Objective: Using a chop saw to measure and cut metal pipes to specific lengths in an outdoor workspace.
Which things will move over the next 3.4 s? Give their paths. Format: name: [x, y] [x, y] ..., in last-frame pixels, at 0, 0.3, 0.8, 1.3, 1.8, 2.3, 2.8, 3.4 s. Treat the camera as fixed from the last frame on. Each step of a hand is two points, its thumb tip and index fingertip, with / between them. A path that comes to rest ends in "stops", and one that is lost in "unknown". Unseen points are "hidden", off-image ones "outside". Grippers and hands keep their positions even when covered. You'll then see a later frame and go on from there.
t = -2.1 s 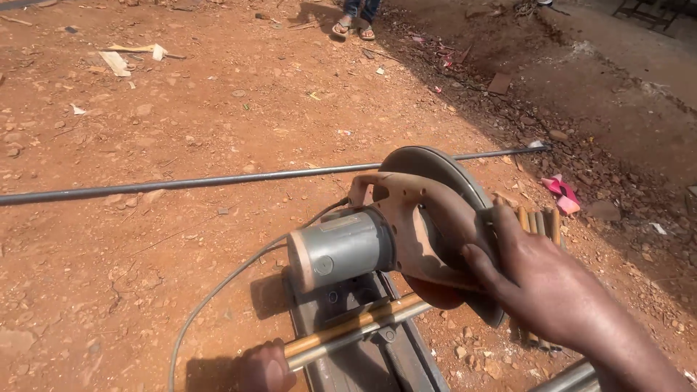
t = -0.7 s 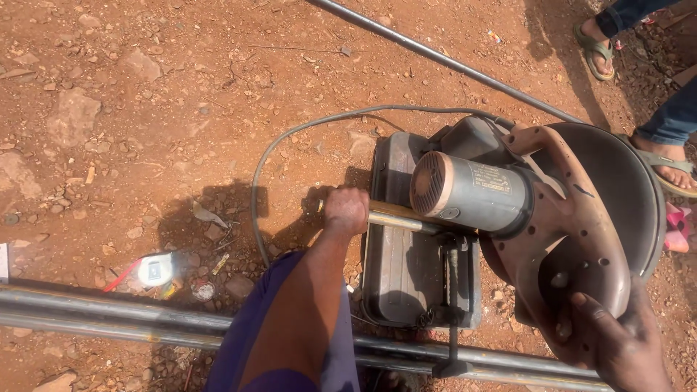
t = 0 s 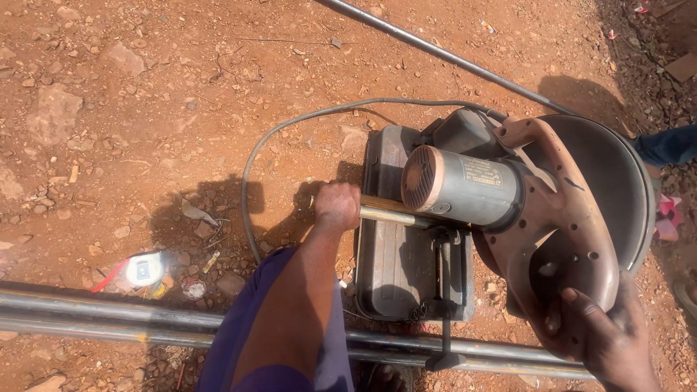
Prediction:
chop saw with pivoting head: [523, 207] [522, 207] [522, 208] [522, 227] [532, 241] [535, 246] [527, 244] [523, 247]
pair of short rusty pipes: [387, 211] [387, 211] [387, 210] [380, 220] [367, 237] [361, 238] stops
left hand: [349, 213]/[343, 205] [350, 212]/[345, 206] [351, 211]/[344, 207] [350, 215]/[346, 213] [340, 238]/[339, 217] [340, 232]/[338, 221] [338, 242]/[343, 232] [334, 244]/[338, 245]
right hand: [573, 294]/[585, 263] [574, 294]/[587, 261] [572, 296]/[588, 262] [564, 319]/[579, 285] [552, 337]/[565, 296] [554, 346]/[566, 303] [546, 350]/[558, 305] [539, 352]/[554, 308]

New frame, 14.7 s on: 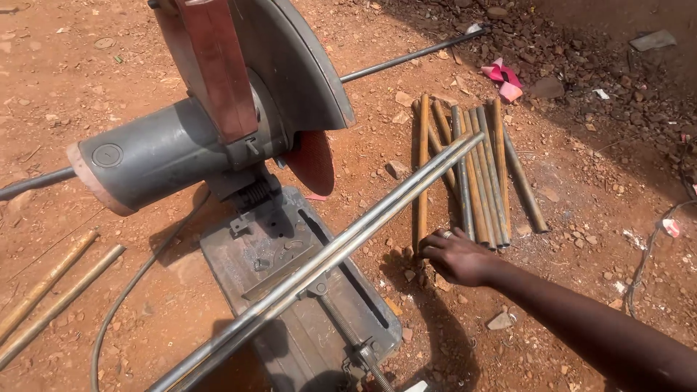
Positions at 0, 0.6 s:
right hand: [435, 266]/[422, 255] [413, 215]/[399, 202]

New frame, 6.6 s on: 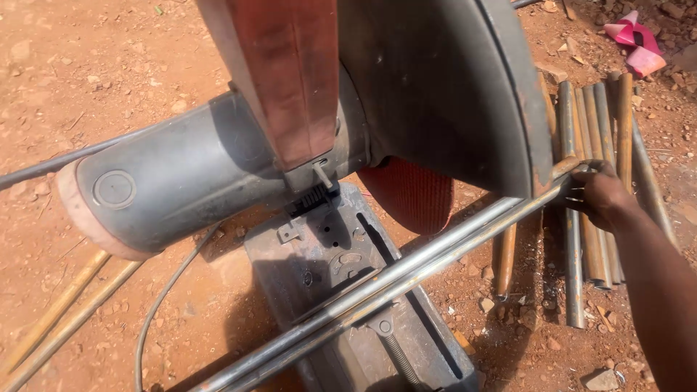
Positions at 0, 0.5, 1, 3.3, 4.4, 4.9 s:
pair of long steel pipes: [365, 294] [269, 339] [197, 387] [398, 277] stops
white tape measure with red strap: hidden outside outside hidden [420, 256] [422, 256]

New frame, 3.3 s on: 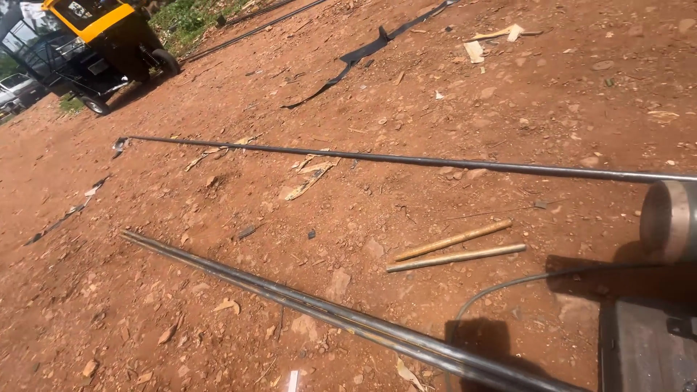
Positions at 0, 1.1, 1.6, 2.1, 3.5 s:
white tape measure with red strap: hidden outside outside outside [442, 359]

